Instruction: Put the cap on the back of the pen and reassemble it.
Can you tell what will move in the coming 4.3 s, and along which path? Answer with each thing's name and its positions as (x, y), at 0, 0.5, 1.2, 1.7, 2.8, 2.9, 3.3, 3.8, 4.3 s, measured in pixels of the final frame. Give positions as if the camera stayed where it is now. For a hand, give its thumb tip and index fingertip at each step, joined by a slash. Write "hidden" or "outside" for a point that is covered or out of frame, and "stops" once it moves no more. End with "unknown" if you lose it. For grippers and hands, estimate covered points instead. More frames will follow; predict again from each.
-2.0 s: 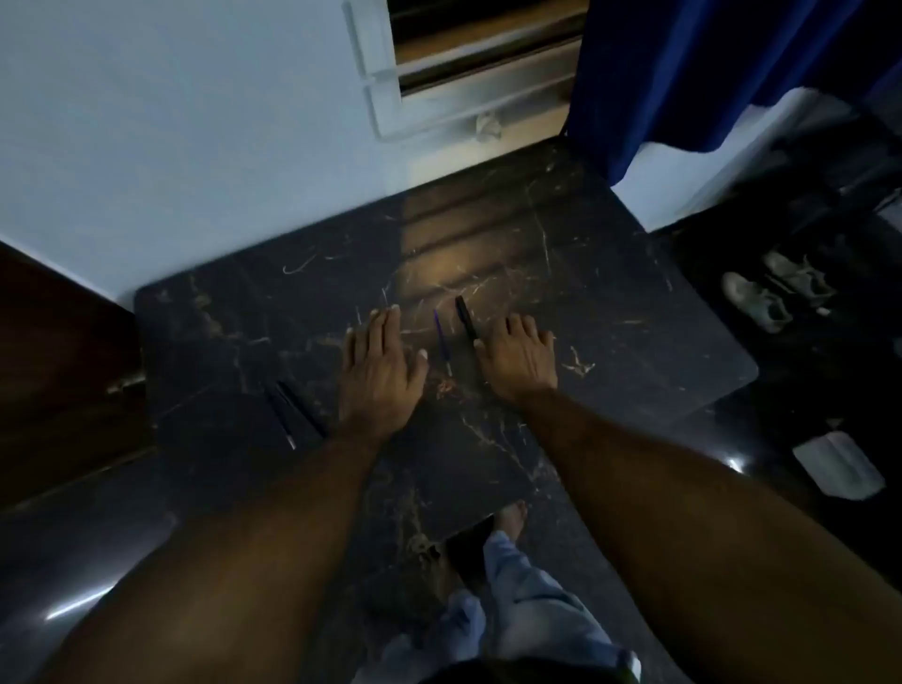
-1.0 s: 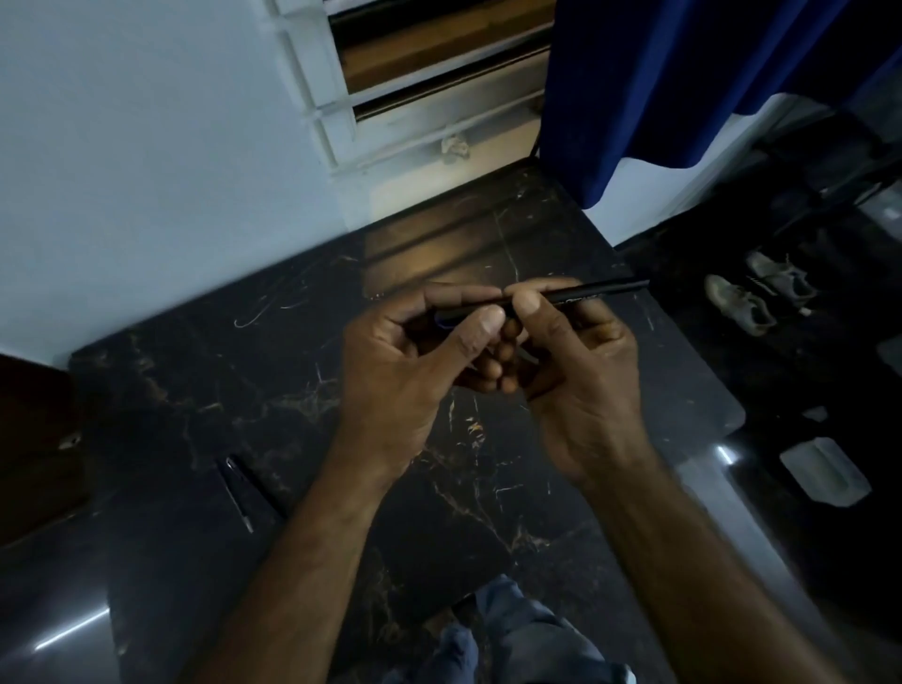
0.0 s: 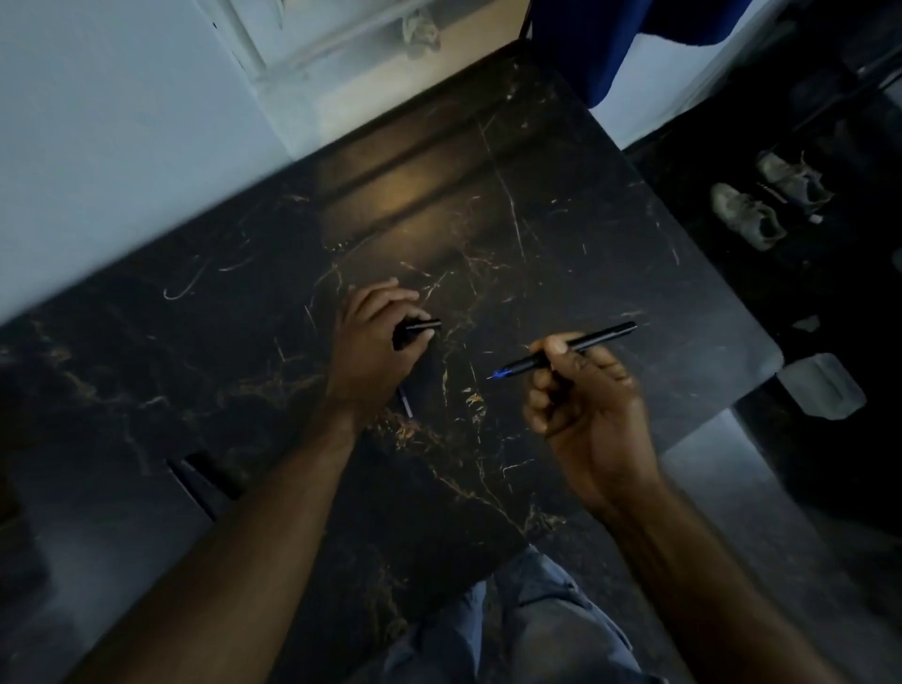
black pen barrel: (582, 343) (551, 341) (577, 303) (573, 275) (523, 262) (521, 263) (513, 267) (501, 278) (490, 281)
black and blue pen grip section: (514, 368) (490, 367) (487, 316) (464, 292) (426, 280) (423, 283) (414, 289) (408, 298) (380, 306)
left hand: (426, 334)/(421, 320) (418, 328)/(409, 294) (479, 312)/(470, 313) (437, 264)/(454, 317) (411, 288)/(411, 266) (407, 285)/(411, 283) (410, 280)/(414, 302) (401, 292)/(404, 293) (351, 270)/(391, 315)
right hand: (545, 354)/(532, 352) (519, 351)/(513, 350) (542, 294)/(537, 316) (528, 276)/(520, 283) (490, 256)/(482, 270) (485, 262)/(480, 275) (476, 270)/(472, 279) (462, 283)/(458, 290) (453, 283)/(447, 291)

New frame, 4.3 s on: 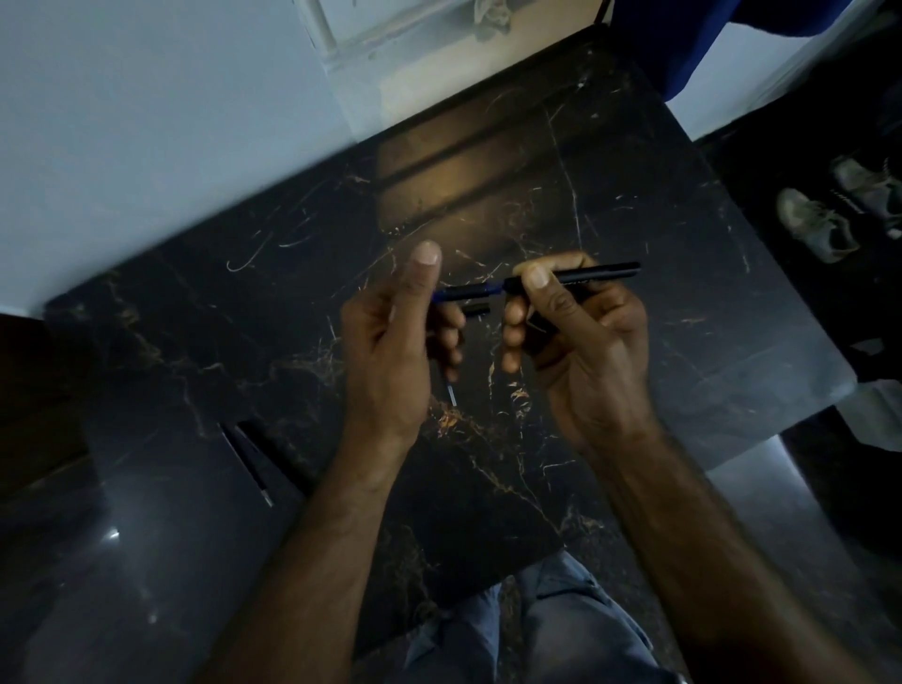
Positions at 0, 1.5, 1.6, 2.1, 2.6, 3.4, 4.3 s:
black pen barrel: (572, 276) (651, 282) (652, 281) (649, 273) (653, 279) (669, 283) (668, 280)
black and blue pen grip section: (454, 293) (462, 331) (464, 333) (470, 335) (480, 335) (495, 345) (462, 336)
blue ink cartridge: (493, 288) (544, 298) (544, 298) (543, 291) (547, 298) (563, 301) (565, 302)
left hand: (429, 256)/(463, 304) (477, 337)/(465, 326) (479, 338)/(461, 315) (485, 341)/(463, 326) (496, 340)/(472, 323) (501, 350)/(490, 346) (462, 339)/(456, 318)
right hand: (530, 276)/(523, 283) (603, 279)/(590, 284) (605, 278)/(592, 283) (602, 273)/(589, 278) (605, 275)/(592, 282) (620, 279)/(605, 284) (616, 280)/(606, 284)

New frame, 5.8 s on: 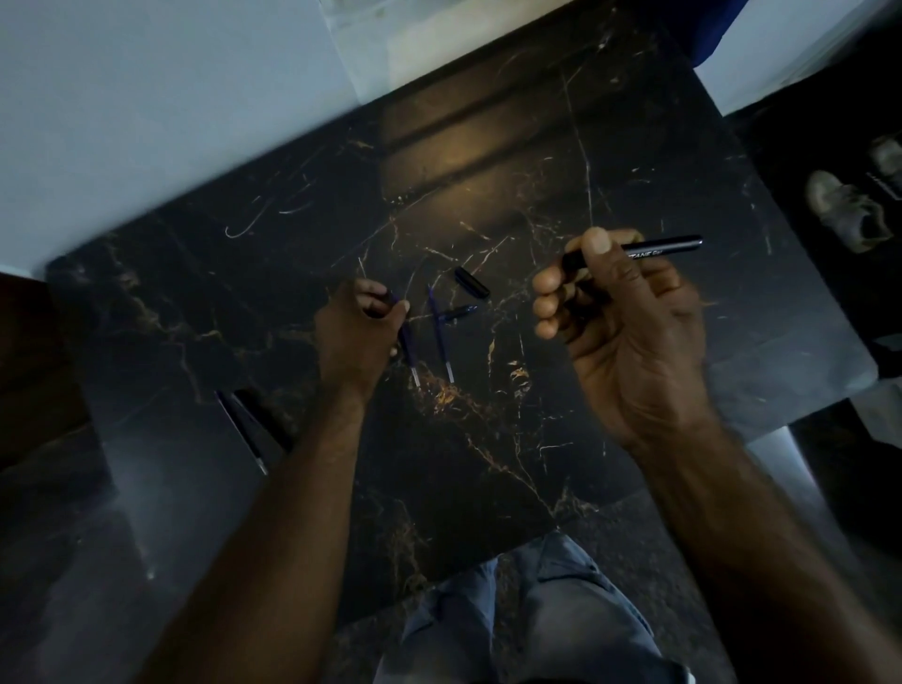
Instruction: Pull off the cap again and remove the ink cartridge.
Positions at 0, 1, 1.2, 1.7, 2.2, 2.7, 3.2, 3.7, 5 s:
black pen barrel: (633, 251) (636, 259) (638, 261) (572, 328) (518, 330) (580, 313) (615, 303) (601, 277) (653, 301)
black and blue pen grip section: (458, 313) (458, 313) (458, 313) (458, 313) (458, 313) (458, 313) (458, 313) hidden (477, 329)
blue ink cartridge: (404, 343) (392, 309) stops
blue ink cartridge: (440, 336) (440, 336) (436, 328) (449, 320) (445, 310) hidden hidden (507, 285) (601, 312)
left hand: (403, 301)/(382, 294) (448, 342)/(438, 369) (450, 344)/(437, 370) (462, 341)/(446, 349) (448, 329)/(438, 341) (430, 295)/(437, 307) (456, 275)/(463, 282) (496, 266)/(512, 258) (478, 335)/(475, 323)
right hand: (587, 243)/(572, 256) (593, 249)/(577, 264) (593, 252)/(577, 267) (537, 324)/(525, 334) (496, 328)/(486, 336) (544, 307)/(530, 315) (577, 298)/(548, 294) (563, 272)/(558, 276) (622, 286)/(614, 298)

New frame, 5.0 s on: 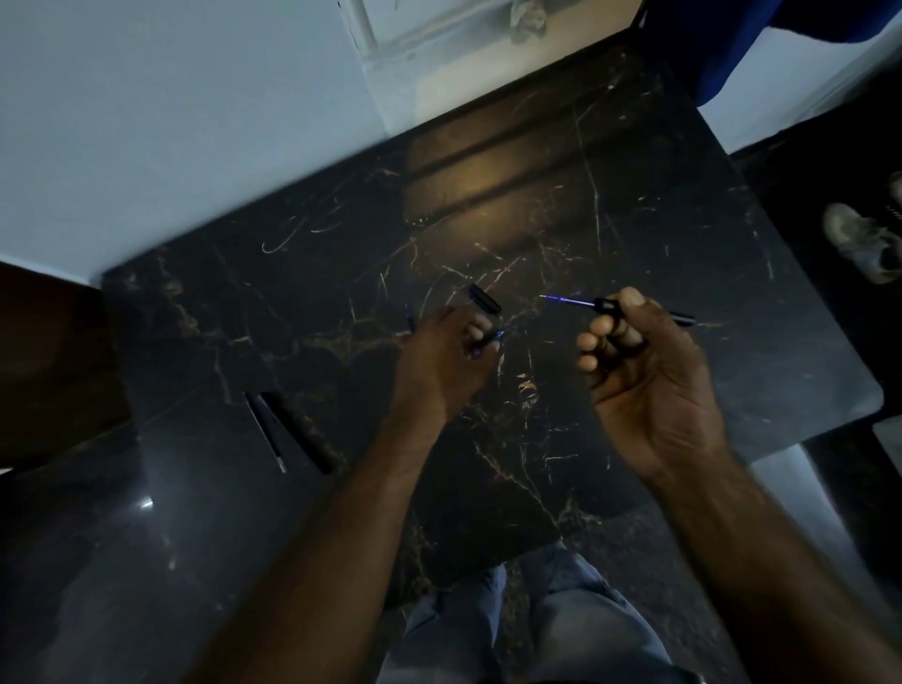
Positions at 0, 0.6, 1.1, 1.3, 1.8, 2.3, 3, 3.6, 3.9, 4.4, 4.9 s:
black pen barrel: (645, 313) (715, 274) (716, 253) (703, 256) (658, 265) (642, 260) (566, 225) (596, 211) (604, 218) (610, 239) (632, 252)
black and blue pen grip section: (488, 340) (490, 203) (501, 207) (495, 213) (502, 240) (512, 254) (430, 221) (484, 224) (487, 227) (507, 244) (518, 251)
blue ink cartridge: (571, 300) (605, 257) (590, 225) (576, 230) (555, 248) hidden hidden hidden hidden hidden hidden
left hand: (489, 347)/(486, 335) (472, 199)/(479, 196) (473, 203)/(492, 201) (468, 211)/(483, 209) (491, 244)/(478, 234) (521, 268)/(497, 240) (441, 227)/(421, 210) (489, 233)/(478, 207) (492, 236)/(482, 210) (510, 254)/(492, 200) (526, 261)/(530, 262)
right hand: (617, 299)/(609, 309) (676, 260)/(659, 267) (678, 230)/(658, 237) (662, 233)/(641, 238) (614, 250)/(601, 246) (595, 226)/(587, 277) (554, 229)/(543, 214) (581, 202)/(577, 233) (573, 213)/(564, 218) (585, 221)/(572, 215) (587, 242)/(587, 254)

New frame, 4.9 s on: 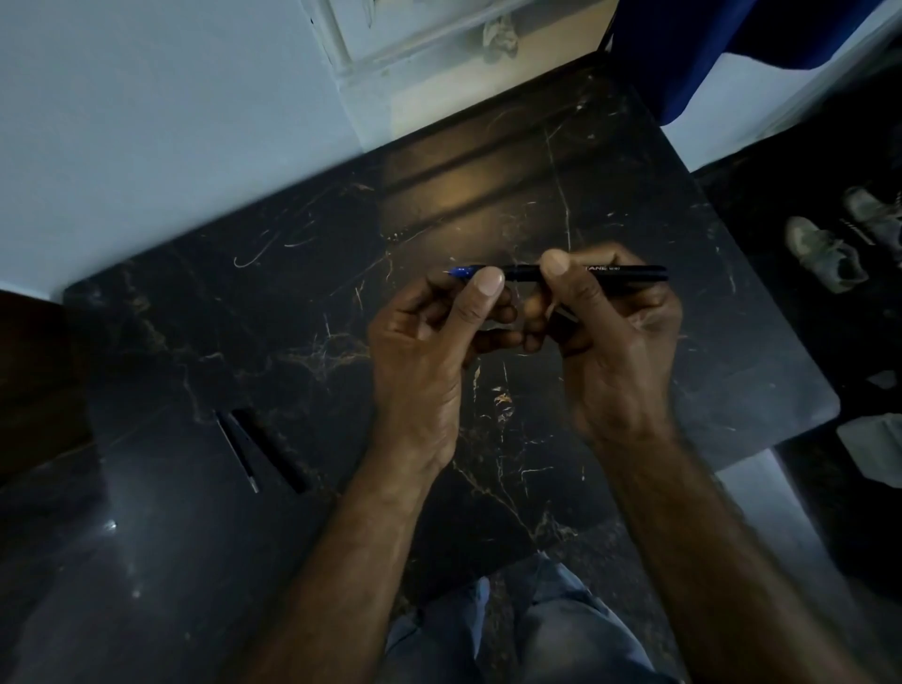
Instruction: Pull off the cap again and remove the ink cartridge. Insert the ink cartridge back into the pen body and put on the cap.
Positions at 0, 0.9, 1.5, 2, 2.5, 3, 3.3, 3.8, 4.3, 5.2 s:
black pen barrel: (592, 274) (592, 275) (577, 270) (589, 248) (629, 266) (655, 256) (645, 256) (645, 242) (589, 253) (458, 337)
black pen cap: hidden hidden hidden hidden (462, 316) (465, 236) (458, 229) (443, 258) (459, 255) (422, 297)
black and blue pen grip section: (483, 272) (475, 281) (471, 259) (481, 258) (543, 267) (555, 240) (537, 240) (532, 242) hidden hidden
left hand: (492, 282)/(494, 284) (490, 291)/(495, 273) (484, 266)/(488, 244) (500, 261)/(498, 230) (454, 322)/(472, 300) (454, 237)/(462, 231) (447, 232)/(456, 227) (445, 260)/(476, 237) (482, 266)/(478, 245) (421, 306)/(421, 307)
right hand: (550, 264)/(550, 276) (558, 264)/(537, 257) (549, 257)/(521, 266) (547, 233)/(543, 258) (594, 250)/(587, 283) (617, 239)/(606, 246) (599, 236)/(587, 243) (603, 221)/(595, 235) (553, 239)/(561, 252) (468, 354)/(476, 350)

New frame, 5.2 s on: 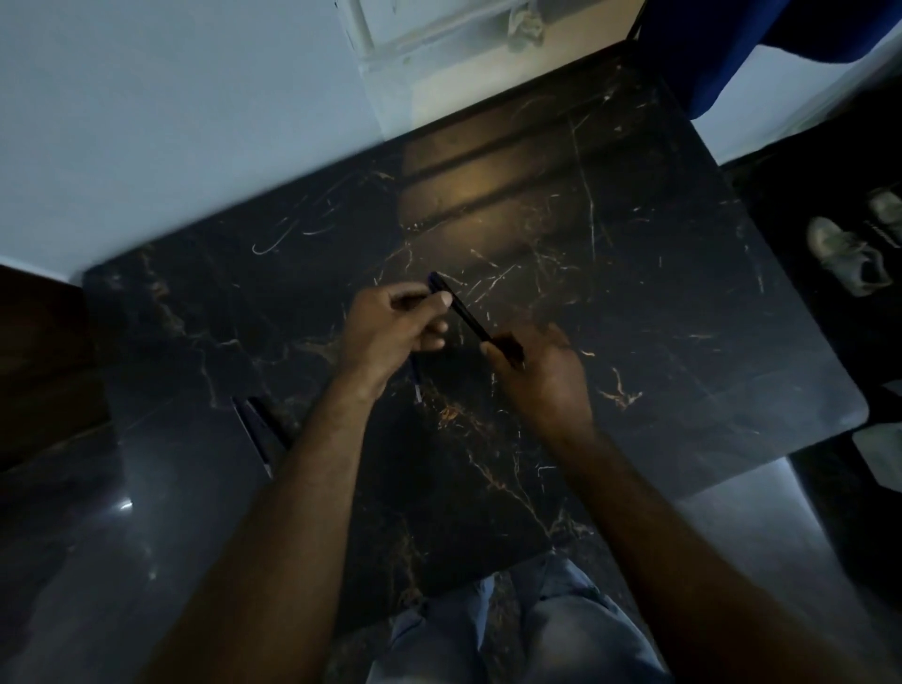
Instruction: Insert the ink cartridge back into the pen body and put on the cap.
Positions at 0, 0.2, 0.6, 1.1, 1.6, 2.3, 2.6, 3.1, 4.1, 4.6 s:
black pen barrel: (479, 330) (483, 336) (476, 343) (369, 374) stops
black pen cap: (444, 289) (455, 299) (459, 305) (416, 318) stops
black pen with blue tip: (271, 423) (271, 423) (271, 423) (156, 472) outside hidden hidden hidden outside outside
black pen cap with blue clip: (258, 408) (258, 408) (238, 416) (217, 425) (98, 419) outside outside (71, 392) (257, 391) (265, 392)
left hand: (443, 298)/(443, 298) (393, 316)/(399, 315) (254, 362)/(266, 354) (107, 401)/(117, 396) (154, 412)/(153, 403) outside (10, 416)/(22, 389) (121, 357)/(135, 360) (293, 389)/(271, 383) (297, 394)/(278, 389)
right hand: (489, 348)/(496, 344) (494, 351)/(503, 344) (492, 346)/(514, 337) (262, 438)/(282, 424) (177, 440)/(190, 434) outside/(2, 398) (59, 402)/(57, 413) (163, 384)/(151, 403) (206, 473)/(196, 475) (194, 465)/(198, 462)

